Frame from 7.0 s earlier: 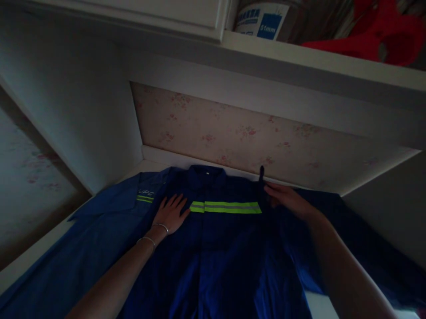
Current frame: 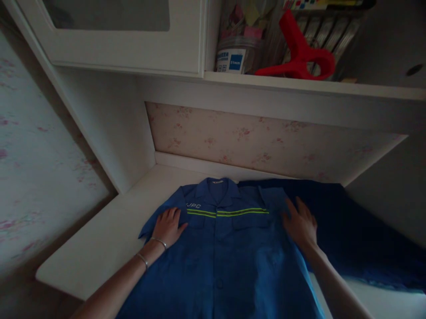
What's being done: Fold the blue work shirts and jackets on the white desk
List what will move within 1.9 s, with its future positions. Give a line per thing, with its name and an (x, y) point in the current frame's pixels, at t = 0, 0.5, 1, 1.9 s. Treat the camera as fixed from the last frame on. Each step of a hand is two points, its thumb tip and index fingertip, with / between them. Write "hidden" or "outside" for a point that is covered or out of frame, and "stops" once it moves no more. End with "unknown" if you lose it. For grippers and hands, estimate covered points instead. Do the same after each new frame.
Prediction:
lighter blue NJPC shirt with thin yellow stripes: (216, 257) (213, 249) (218, 232) (212, 231)
left hand: (185, 221)/(183, 211) (126, 198)/(126, 193) (176, 199)/(174, 192) (155, 192)/(158, 188)
right hand: (284, 210)/(287, 198) (276, 205)/(278, 202) (304, 206)/(305, 208) (250, 185)/(251, 181)

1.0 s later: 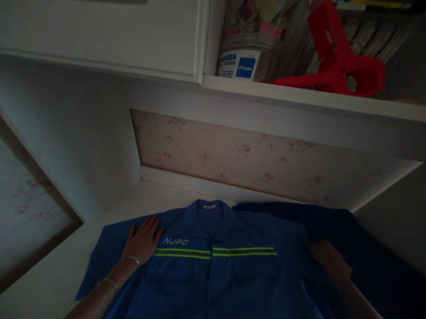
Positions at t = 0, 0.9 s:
lighter blue NJPC shirt with thin yellow stripes: (212, 275) (205, 269)
left hand: (159, 233)/(158, 221) (133, 222)/(139, 216)
right hand: (316, 244)/(316, 245) (251, 215)/(252, 209)

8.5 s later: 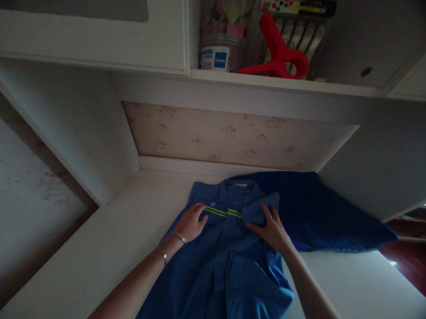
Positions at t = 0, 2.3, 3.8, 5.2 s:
dark blue work jacket with wide reflective stripe: (319, 213) (296, 214) (313, 270) (290, 276)
lighter blue NJPC shirt with thin yellow stripes: (216, 253) (155, 232) stops
left hand: (204, 217)/(207, 209) (237, 190)/(233, 188) (266, 237)/(266, 227) (251, 229)/(244, 219)
right hand: (252, 223)/(264, 206) (245, 261)/(240, 267) (373, 278)/(395, 269) (317, 217)/(317, 219)

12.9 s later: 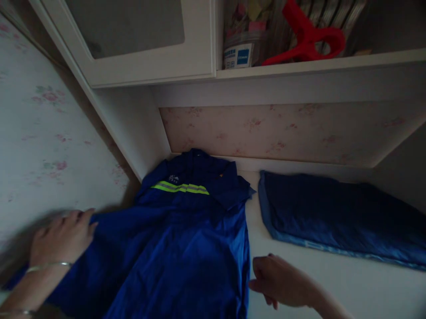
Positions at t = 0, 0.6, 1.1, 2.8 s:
dark blue short-sleeved shirt with wide reflective stripe: hidden (184, 227) (191, 202) (211, 203)
navy work shirt with thin yellow stripes: (336, 213) (336, 213) (336, 213) (383, 263)
right hand: (248, 275)/(256, 282) (260, 184)/(264, 179) (298, 200)/(297, 199) outside

